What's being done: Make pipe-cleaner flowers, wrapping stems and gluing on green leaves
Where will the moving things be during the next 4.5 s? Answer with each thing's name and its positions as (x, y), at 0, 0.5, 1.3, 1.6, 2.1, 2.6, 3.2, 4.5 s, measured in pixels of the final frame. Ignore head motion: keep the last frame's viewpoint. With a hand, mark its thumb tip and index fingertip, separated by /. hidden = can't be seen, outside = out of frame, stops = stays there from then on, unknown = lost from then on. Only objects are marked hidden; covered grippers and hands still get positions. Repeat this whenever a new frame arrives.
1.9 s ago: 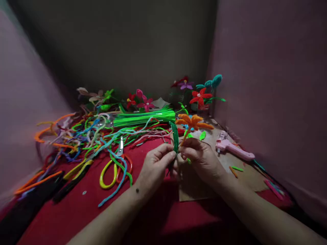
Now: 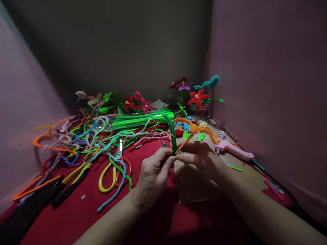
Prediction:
orange pipe-cleaner flower with dark green leaf: (190, 135) (194, 141) (188, 132) (191, 136) (196, 136) (191, 132) (189, 134) (194, 133)
left hand: (174, 157)/(177, 159) (178, 159)/(175, 166) (176, 154)/(174, 158) (178, 165)/(176, 163) (178, 162)/(176, 166) (174, 156)/(176, 159) (176, 169)/(175, 175) (176, 159)/(178, 164)
right hand: (175, 155)/(170, 152) (176, 157)/(176, 149) (177, 152)/(176, 153) (179, 165)/(173, 151) (175, 158)/(175, 147) (174, 151)/(175, 145) (179, 162)/(172, 154) (177, 156)/(174, 153)

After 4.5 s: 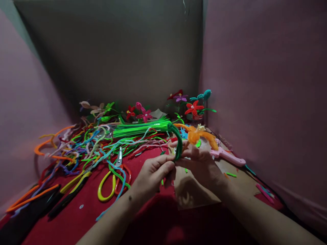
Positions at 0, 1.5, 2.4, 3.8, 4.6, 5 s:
orange pipe-cleaner flower with dark green leaf: (190, 140) (182, 137) (190, 134) (185, 134) (183, 131) (185, 133)
left hand: (175, 164)/(177, 169) (171, 173)/(173, 181) (174, 166)/(174, 173) (174, 164)/(173, 174) (170, 159)/(171, 165) (171, 162)/(172, 166)
right hand: (176, 161)/(173, 158) (173, 167)/(169, 164) (173, 160)/(170, 156) (172, 161)/(168, 156) (168, 157)/(164, 154) (169, 154)/(165, 153)

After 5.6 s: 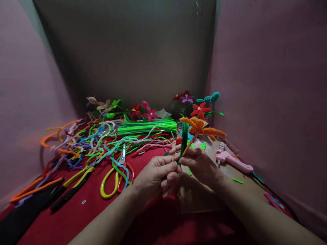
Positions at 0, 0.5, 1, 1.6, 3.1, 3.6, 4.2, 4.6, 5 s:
orange pipe-cleaner flower with dark green leaf: (194, 135) (186, 129) (187, 131) (187, 130) (187, 129) (188, 132) (193, 131) (192, 128) (187, 127)
left hand: (180, 164)/(180, 172) (176, 160)/(177, 166) (173, 158)/(173, 165) (173, 157)/(172, 165) (175, 158)/(176, 165) (175, 161)/(174, 166) (175, 160)/(175, 164) (176, 162)/(176, 169) (177, 160)/(176, 168)
right hand: (179, 160)/(175, 157) (175, 159)/(170, 155) (173, 154)/(171, 159) (171, 152)/(166, 153) (175, 157)/(169, 160) (175, 154)/(171, 158) (175, 155)/(173, 162) (177, 160)/(173, 159) (176, 157)/(177, 161)

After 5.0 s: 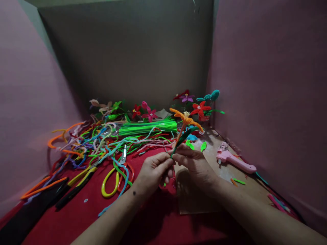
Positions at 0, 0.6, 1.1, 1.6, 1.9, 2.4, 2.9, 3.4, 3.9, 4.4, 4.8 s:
orange pipe-cleaner flower with dark green leaf: (184, 127) (182, 130) (172, 139) (171, 141) (163, 142) (168, 142) (164, 142) (168, 138) (166, 141) (166, 137) (163, 137)
left hand: (174, 160)/(173, 169) (173, 158)/(169, 159) (174, 164)/(172, 166) (174, 166)/(176, 165) (175, 169)/(170, 160) (177, 170)/(175, 166) (171, 172)/(175, 167) (174, 168)/(170, 173) (172, 169)/(176, 159) (172, 165)/(166, 173) (170, 167)/(173, 167)
right hand: (173, 157)/(173, 161) (171, 157)/(174, 163) (165, 176)/(165, 179) (164, 180)/(162, 179) (162, 181)/(158, 180) (161, 181)/(164, 182) (167, 188)/(166, 196) (165, 180)/(158, 187) (169, 184)/(160, 194) (169, 174)/(167, 186) (168, 178)/(162, 187)

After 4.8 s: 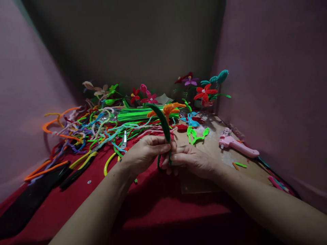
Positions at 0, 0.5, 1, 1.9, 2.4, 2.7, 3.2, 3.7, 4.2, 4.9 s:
orange pipe-cleaner flower with dark green leaf: (166, 120) (160, 121) (169, 118) (166, 118) (162, 118) (158, 122) (156, 118) (165, 121) (162, 114) (167, 120)
left hand: (174, 149)/(176, 149) (174, 156)/(176, 157) (176, 151)/(172, 157) (176, 149)/(172, 153) (176, 153)/(174, 146) (174, 149)/(175, 149) (174, 149)/(175, 143) (175, 150)/(180, 142) (175, 149)/(173, 147) (170, 141)/(174, 144)
right hand: (171, 160)/(165, 169) (168, 164)/(162, 174) (171, 159)/(163, 170) (170, 158)/(165, 169) (171, 158)/(164, 169) (173, 158)/(161, 170) (172, 160)/(170, 168) (171, 166)/(164, 177) (169, 159)/(160, 163) (169, 161)/(169, 171)

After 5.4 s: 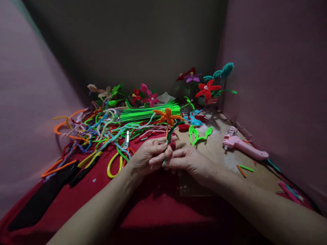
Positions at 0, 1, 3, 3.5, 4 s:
orange pipe-cleaner flower with dark green leaf: (168, 125) (186, 134) stops
left hand: (169, 144)/(177, 140) (182, 147)/(176, 156) (125, 148)/(121, 146) unknown
right hand: (166, 165)/(166, 170) (179, 166)/(180, 171) (181, 164)/(182, 173) (183, 164)/(181, 169) (182, 159)/(180, 167)

